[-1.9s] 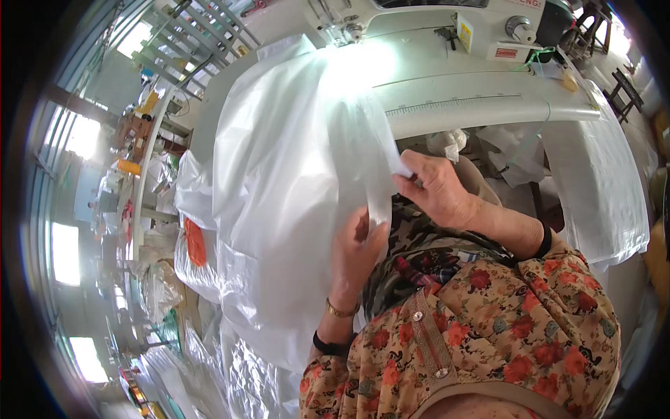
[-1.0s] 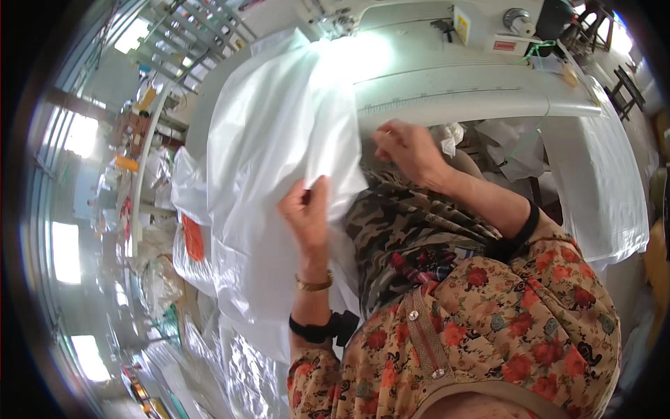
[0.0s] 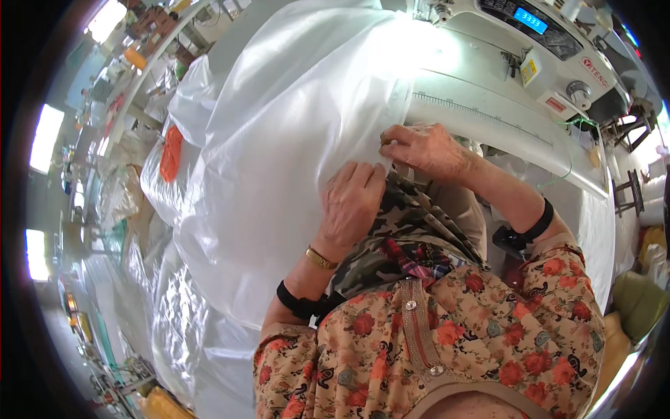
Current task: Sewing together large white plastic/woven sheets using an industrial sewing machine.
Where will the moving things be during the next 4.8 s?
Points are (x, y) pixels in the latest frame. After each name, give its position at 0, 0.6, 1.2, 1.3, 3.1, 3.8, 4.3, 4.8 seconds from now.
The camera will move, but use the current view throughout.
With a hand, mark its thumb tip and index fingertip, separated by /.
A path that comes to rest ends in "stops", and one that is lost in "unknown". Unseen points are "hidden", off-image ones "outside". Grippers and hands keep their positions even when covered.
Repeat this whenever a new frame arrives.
large white woven plastic sheet: (288, 162) (287, 178) (287, 187) (287, 187) (280, 189) (282, 186) (299, 143) (305, 127)
left hand: (381, 181)/(380, 171) (374, 168)/(389, 159) (377, 179)/(376, 170) (378, 179)/(376, 169) (384, 169)/(381, 179) (387, 174)/(393, 185) (380, 175)/(383, 160) (382, 185)/(388, 177)
right hand: (401, 159)/(390, 151) (409, 171)/(394, 158) (411, 174)/(390, 166) (412, 174)/(391, 166) (408, 175)/(398, 166) (405, 173)/(394, 165) (404, 176)/(403, 167) (393, 148)/(394, 140)

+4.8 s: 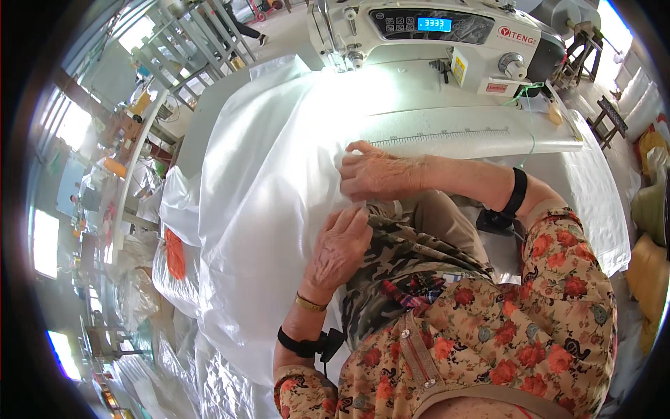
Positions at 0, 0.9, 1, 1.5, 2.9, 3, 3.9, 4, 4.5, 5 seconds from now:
large white woven plastic sheet: (277, 209) (261, 202) (260, 201) (258, 198) (276, 206) (276, 207) (278, 213) (278, 214) (280, 215) (286, 216)
left hand: (359, 237)/(361, 229) (330, 226)/(331, 231) (327, 228)/(328, 233) (321, 236)/(318, 241) (369, 240)/(369, 245) (370, 239)/(369, 245) (368, 236)/(369, 241) (368, 236)/(368, 241) (372, 235)/(372, 241) (393, 227)/(391, 233)
right hand: (360, 200)/(357, 193) (348, 182)/(351, 173) (348, 178)/(351, 169) (347, 152)/(350, 143) (347, 128)/(362, 100) (347, 127)/(362, 99) (365, 107)/(367, 103) (366, 109)/(365, 108) (364, 112)/(368, 111) (374, 109)/(376, 98)

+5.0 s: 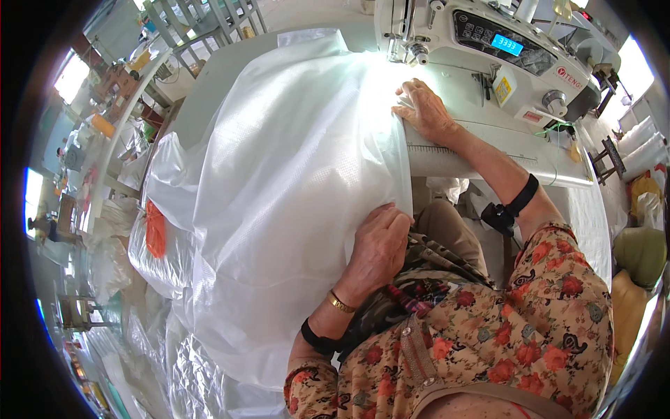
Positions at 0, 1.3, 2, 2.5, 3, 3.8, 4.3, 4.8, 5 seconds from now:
large white woven plastic sheet: (293, 199) (286, 199) (287, 194) (280, 191) (270, 192) (257, 181) (268, 172) (261, 158) (261, 153)
left hand: (407, 224)/(404, 230) (387, 214)/(392, 215) (393, 203)/(398, 210) (388, 162)/(394, 169) (389, 144)/(393, 148) (374, 118)/(380, 114) (367, 146)/(367, 144) (370, 142)/(372, 140) (369, 134)/(373, 129)
right hand: (396, 107)/(399, 96) (392, 116)/(389, 115) (387, 122)/(391, 110) (390, 107)/(391, 97) (390, 106)/(385, 95) (382, 109)/(380, 107) (382, 110)/(374, 112) (381, 118)/(372, 117) (383, 119)/(374, 117)

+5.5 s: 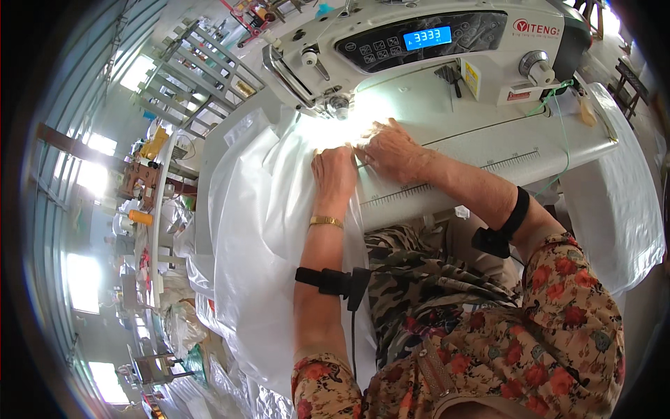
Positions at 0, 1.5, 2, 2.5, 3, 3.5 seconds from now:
large white woven plastic sheet: (267, 236) (273, 243) (272, 256) (257, 241) (255, 255) (264, 263)
small white plastic piece: (520, 202) (520, 202) (520, 202) (520, 202) (534, 188) (524, 254)
small metal thread snips: hidden (358, 104) (362, 113) (426, 157) (475, 197) (508, 229)
left hand: (348, 154)/(348, 151) (352, 167)/(350, 161) (343, 147)/(340, 142) (304, 142)/(304, 143) (304, 158)/(301, 157) (307, 159)/(304, 156)
right hand: (363, 154)/(366, 151) (356, 112)/(358, 110) (360, 117)/(366, 119) (458, 237)/(465, 233) (513, 219)/(514, 212) (515, 240)/(513, 234)

